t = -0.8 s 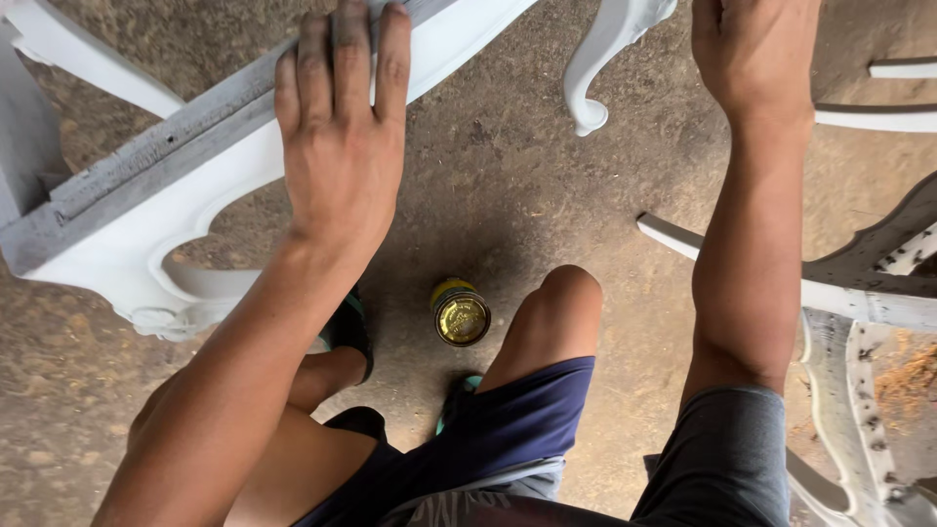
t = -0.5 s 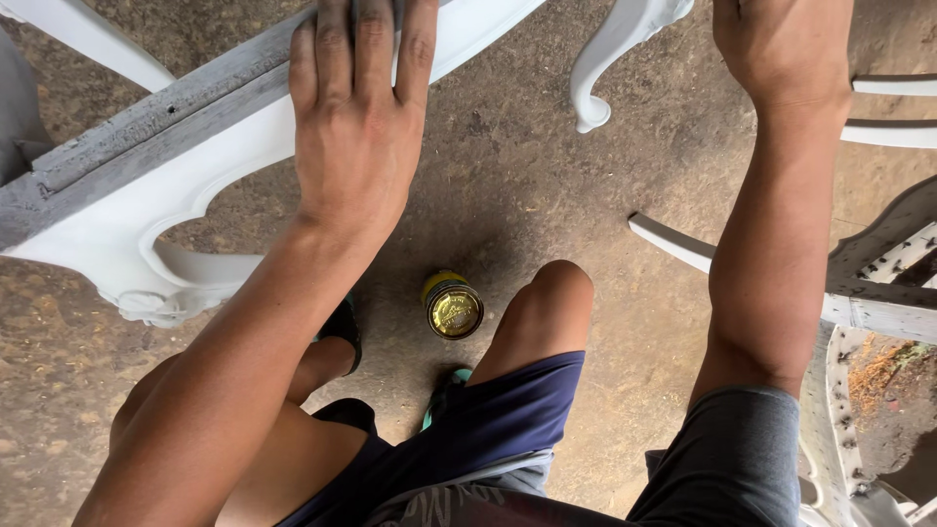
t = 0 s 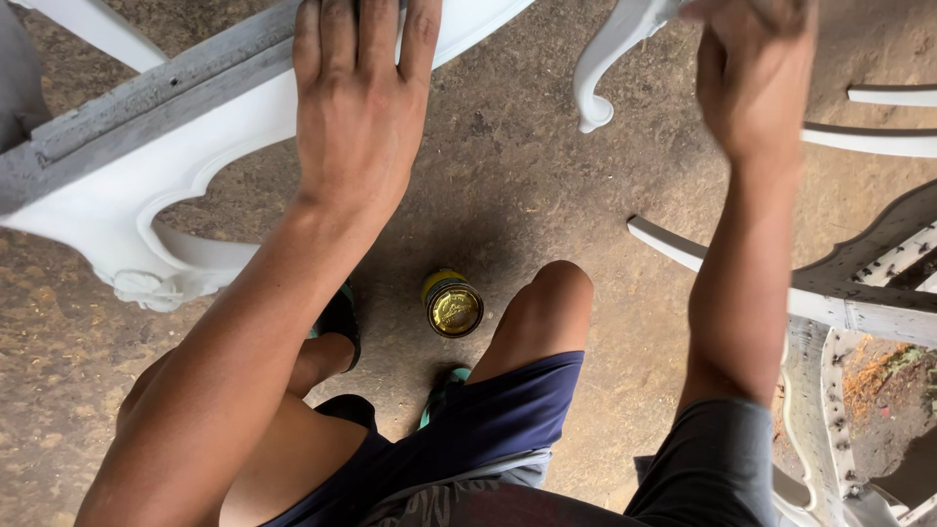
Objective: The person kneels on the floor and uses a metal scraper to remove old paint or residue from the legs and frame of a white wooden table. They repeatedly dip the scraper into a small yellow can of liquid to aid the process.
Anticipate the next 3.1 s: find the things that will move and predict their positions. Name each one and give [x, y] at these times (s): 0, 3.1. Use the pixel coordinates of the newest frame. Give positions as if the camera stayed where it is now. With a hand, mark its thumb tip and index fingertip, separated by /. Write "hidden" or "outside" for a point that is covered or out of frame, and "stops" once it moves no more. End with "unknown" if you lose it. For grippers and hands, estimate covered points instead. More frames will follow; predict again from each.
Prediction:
white wooden table frame: [286, 70] outside
left hand: [384, 62]/outside outside
right hand: [736, 26]/[699, 35] [536, 135]/[562, 106]

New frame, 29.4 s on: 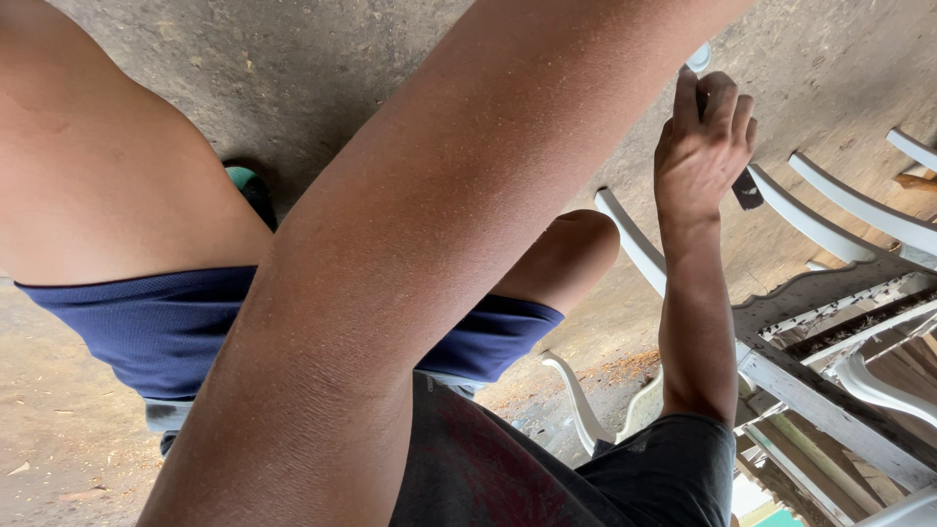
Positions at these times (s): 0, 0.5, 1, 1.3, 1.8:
metal scraper with black handle: [728, 149] [724, 141] [598, 198] [728, 228] [748, 109]
right hand: [701, 95]/[689, 70] [699, 110]/[680, 88] [608, 191]/[615, 172] [728, 193]/[744, 183] [755, 68]/[786, 38]

